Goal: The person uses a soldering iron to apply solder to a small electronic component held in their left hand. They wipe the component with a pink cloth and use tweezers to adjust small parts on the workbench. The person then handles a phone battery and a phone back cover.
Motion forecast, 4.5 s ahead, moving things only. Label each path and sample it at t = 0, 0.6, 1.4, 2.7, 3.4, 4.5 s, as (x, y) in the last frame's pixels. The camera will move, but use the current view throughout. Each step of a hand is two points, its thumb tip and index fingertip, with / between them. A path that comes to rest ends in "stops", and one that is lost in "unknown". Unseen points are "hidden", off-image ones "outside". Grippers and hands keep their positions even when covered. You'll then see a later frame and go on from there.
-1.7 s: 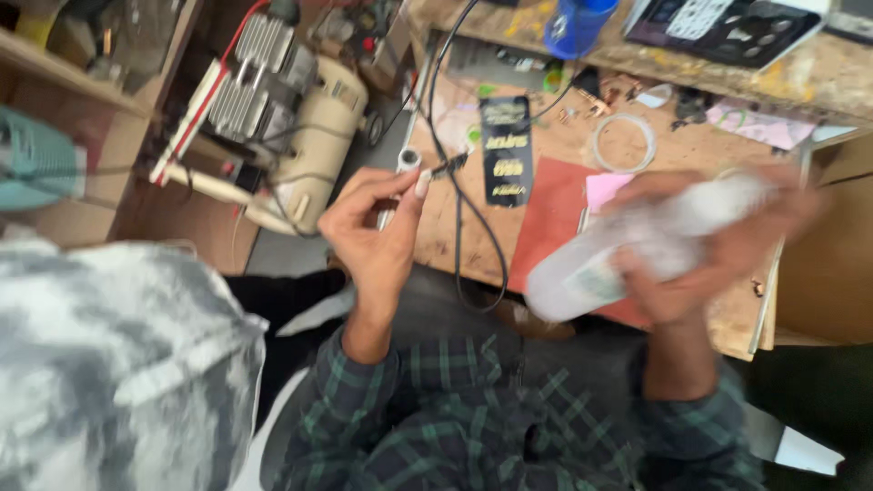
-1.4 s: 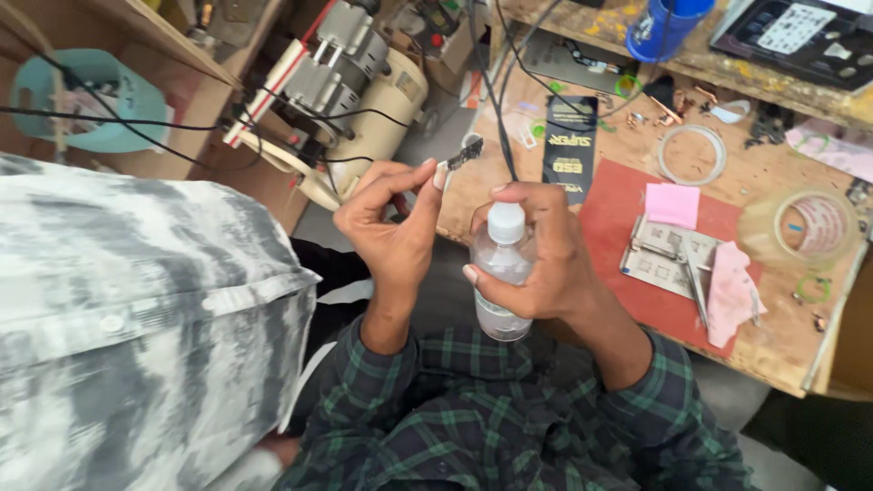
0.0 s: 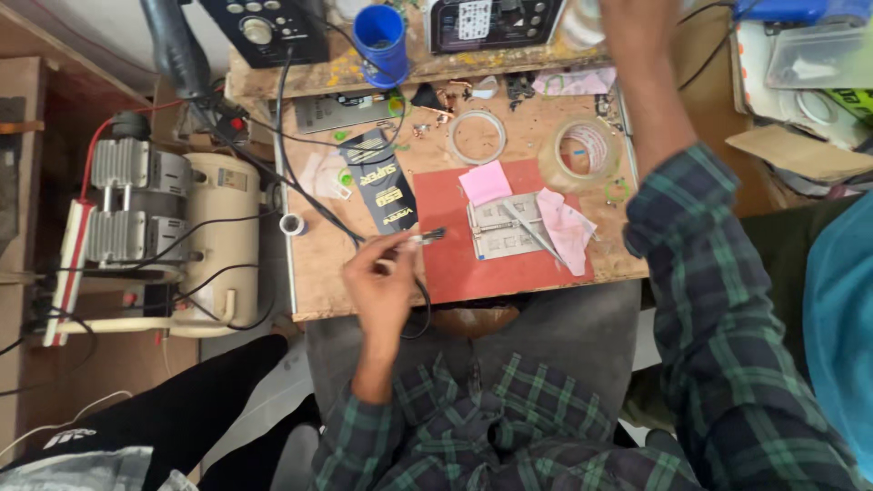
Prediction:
small black flex circuit component: (428, 236) (450, 275) (444, 281) (448, 284) hidden hidden
crumpled pink wiping cloth: (566, 229) (554, 229) (461, 280) (462, 285) (450, 292) (450, 298)
left hand: (411, 244)/(407, 232) (435, 273)/(434, 265) (439, 282)/(438, 276) stops
right hand: outside/(655, 2) (565, 233)/(566, 214) (475, 301)/(459, 281) (463, 305)/(459, 284) (458, 311)/(451, 285) (460, 312)/(451, 297)

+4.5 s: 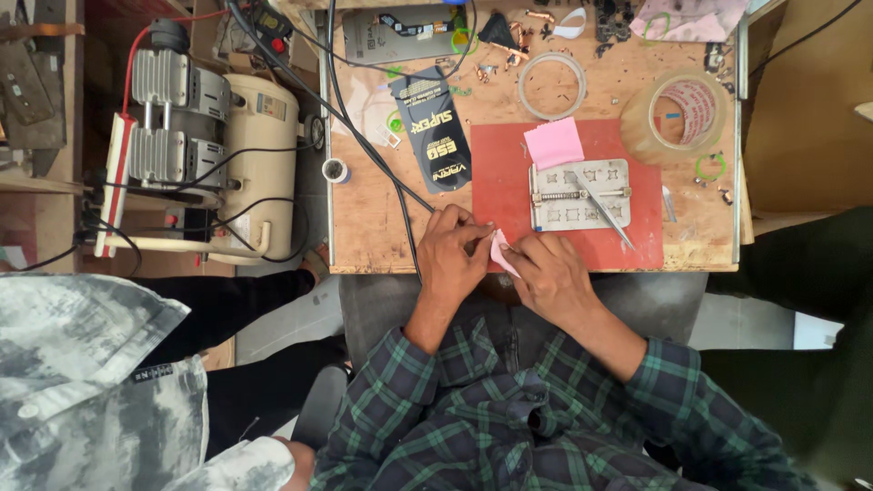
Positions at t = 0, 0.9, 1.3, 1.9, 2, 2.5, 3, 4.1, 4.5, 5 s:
small black flex circuit component: hidden hidden hidden (523, 255) (524, 252) (569, 274) (594, 312) (595, 327) (580, 322) (556, 286)
crumpled pink wiping cloth: (502, 252) (496, 254) (553, 241) (586, 237) (592, 244) (609, 274) (636, 310) (645, 322) (635, 319) (578, 291)
left hand: (491, 234)/(488, 232) (491, 236)/(488, 235) (492, 244)/(497, 230) (518, 261)/(513, 248) (515, 252)/(509, 246) (538, 273)/(534, 262) (569, 319)/(573, 302) (574, 337)/(573, 307) (575, 331)/(567, 310) (541, 287)/(536, 304)
right hand: (510, 269)/(502, 252) (503, 279)/(498, 252) (533, 242)/(542, 238) (580, 228)/(588, 236) (574, 222)/(587, 224) (584, 283)/(580, 254) (607, 315)/(605, 293) (617, 336)/(605, 306) (623, 316)/(605, 304) (568, 314)/(553, 292)

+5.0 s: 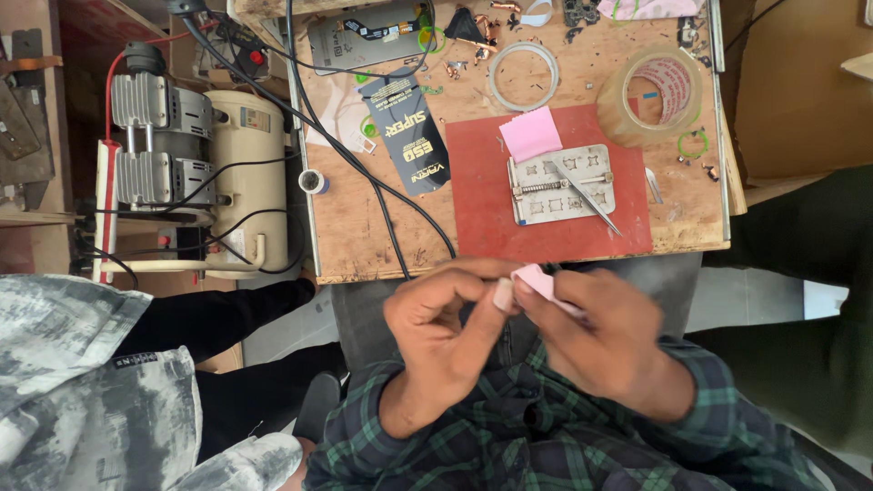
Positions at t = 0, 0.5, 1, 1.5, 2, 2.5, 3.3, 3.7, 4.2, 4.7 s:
small black flex circuit component: (519, 281) (500, 251) (461, 241) (478, 223) (477, 225) (476, 231) (513, 198) (508, 200) (511, 197) (532, 202)
crumpled pink wiping cloth: (540, 285) (542, 239) (573, 87) stops
metal tweezers: (588, 196) (588, 196) (588, 196) (718, 183) (735, 167) (691, 171) (631, 176) (569, 181) (547, 182) (541, 177)
metal circuit board holder: (562, 184) (562, 184) (562, 184) (562, 184) (562, 184) (571, 178) (658, 87) stops
left hand: (501, 284)/(497, 302) (476, 262)/(484, 265) (447, 254)/(447, 241) (477, 235)/(475, 220) (472, 235)/(471, 222) (475, 239)/(473, 226) (504, 190)/(498, 185) (500, 196)/(493, 196) (499, 198)/(494, 202) (526, 214)/(522, 217)
right hand: (538, 308)/(516, 288) (577, 269)/(542, 248) (599, 161)/(600, 150) (666, 196)/(677, 190) (685, 171)/(673, 173) (619, 186)/(601, 173) (613, 170)/(600, 177) (576, 207)/(565, 178) (554, 207)/(555, 185) (543, 205)/(546, 181)

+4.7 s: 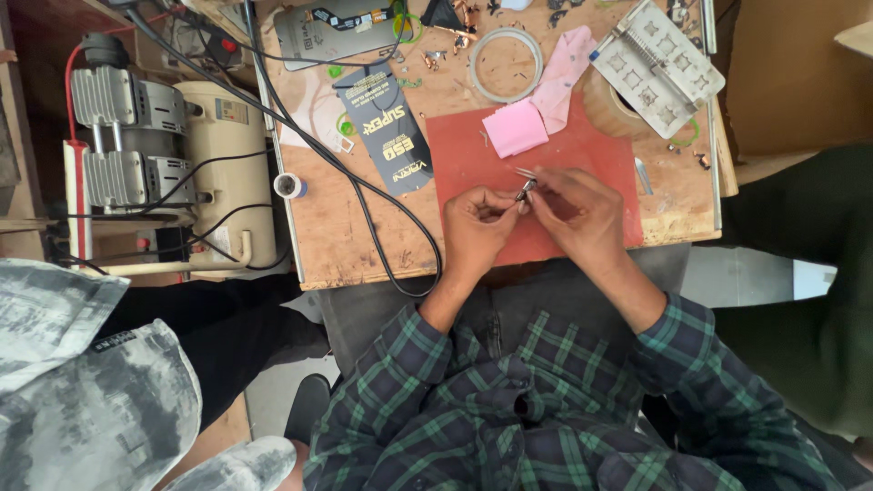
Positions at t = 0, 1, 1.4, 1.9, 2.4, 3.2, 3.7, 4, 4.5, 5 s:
small black flex circuit component: (524, 191) (524, 198) (513, 196) (513, 196) (500, 177) (496, 173) (503, 173) (515, 176) (514, 177) (516, 183)
metal tweezers: (528, 173) (531, 173) (528, 172) (535, 177) (537, 184) (519, 198) (543, 226) (549, 229) (578, 178) (545, 191)
left hand: (518, 203)/(513, 206) (520, 210)/(515, 211) (517, 207)/(508, 185) (513, 203)/(509, 187) (494, 191)/(494, 182) (493, 187)/(492, 181) (500, 188)/(498, 185) (508, 189)/(506, 183) (507, 192)/(508, 189) (512, 197)/(509, 195)
right hand: (535, 195)/(538, 170) (536, 201)/(538, 180) (545, 199)/(538, 194) (550, 184)/(560, 169) (550, 192)/(538, 183) (529, 210)/(518, 193) (537, 209)/(526, 201) (544, 214)/(536, 207) (543, 187)/(549, 161) (527, 183)/(530, 174)

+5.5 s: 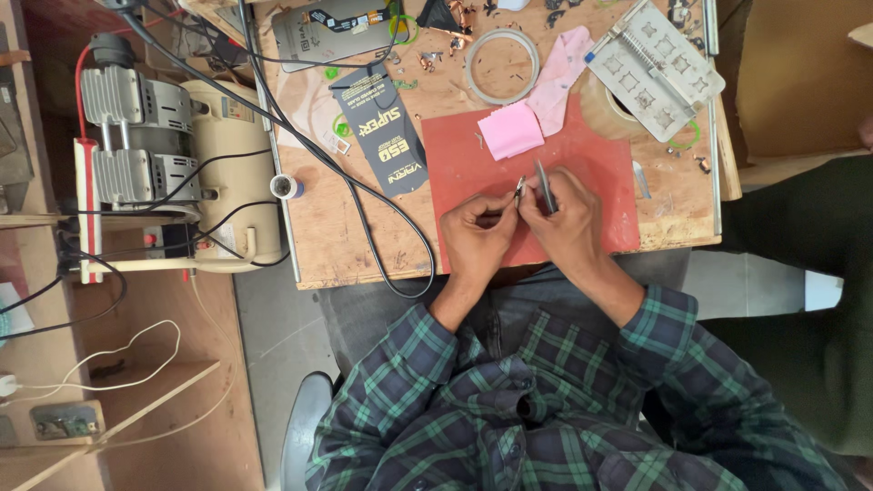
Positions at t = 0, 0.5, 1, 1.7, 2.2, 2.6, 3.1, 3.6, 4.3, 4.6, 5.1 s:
small black flex circuit component: (518, 188) (521, 187) (519, 188) (517, 190) (517, 192) (516, 200) (519, 203) (506, 196) (509, 192) (501, 218) (495, 218)
metal tweezers: (546, 188) (547, 178) (559, 178) (581, 165) (567, 178) (562, 181) (556, 187) (585, 172) (586, 151) (614, 181) (614, 181)
small silver piece: hidden hidden hidden hidden hidden hidden hidden (538, 178) (583, 153) (606, 141) (606, 141)
left hand: (512, 201)/(509, 196) (512, 201)/(510, 198) (513, 202)/(510, 199) (509, 203)/(507, 200) (509, 204)/(509, 201) (509, 208)/(508, 199) (512, 212)/(514, 203) (497, 200)/(505, 196) (501, 201)/(503, 198) (512, 215)/(507, 215) (543, 408)/(563, 399)
right hand: (526, 189)/(536, 188) (533, 185)/(537, 186) (531, 186)/(529, 179) (548, 175)/(549, 173) (532, 191)/(530, 183) (532, 197)/(528, 195) (528, 202)/(529, 199) (551, 183)/(549, 179) (598, 166)/(600, 145) (523, 218)/(515, 201) (595, 331)/(576, 318)

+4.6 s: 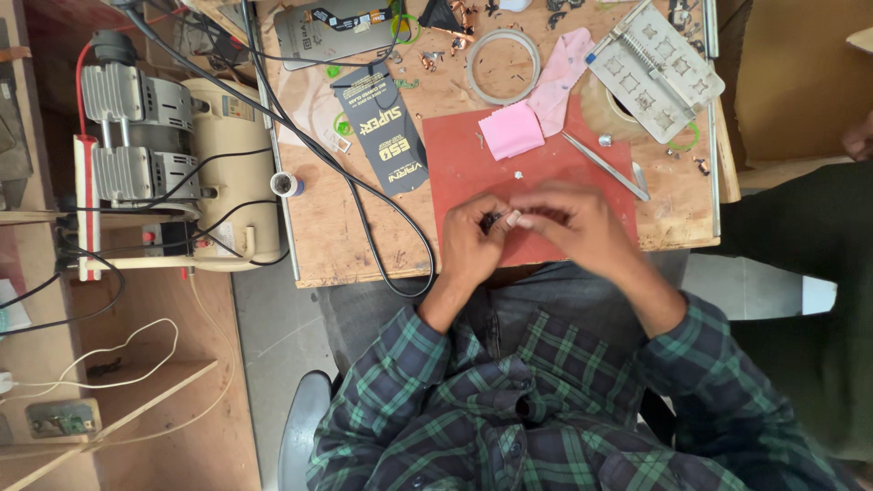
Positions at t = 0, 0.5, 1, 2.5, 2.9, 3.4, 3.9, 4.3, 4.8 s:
small black flex circuit component: (502, 217) (495, 217) (489, 218) (476, 202) (472, 205) (474, 207) stops
crumpled pink wiping cloth: (559, 78) (559, 78) (548, 61) (327, 107) stops
folded bright pink cloth: (510, 131) (510, 131) (509, 111) (352, 116) stops
metal tweezers: (606, 166) (606, 166) (606, 166) (606, 166) (606, 166) (606, 166) (606, 166) (570, 147) (632, 153)
thin white tape ring: (502, 67) (502, 67) (502, 67) (502, 67) (502, 67) (505, 64) (528, 26) stops
left hand: (513, 215)/(508, 214) (544, 409)/(564, 400) (488, 224)/(486, 213) (469, 199)/(464, 199) (467, 202)/(463, 202) stops
right hand: (524, 217)/(516, 200) (597, 332)/(577, 319) (530, 112)/(518, 103) (518, 164)/(525, 157) (493, 145)/(487, 141) (505, 102)/(505, 85) (512, 79)/(504, 60) (583, 183)/(568, 150) (660, 184)/(644, 165)

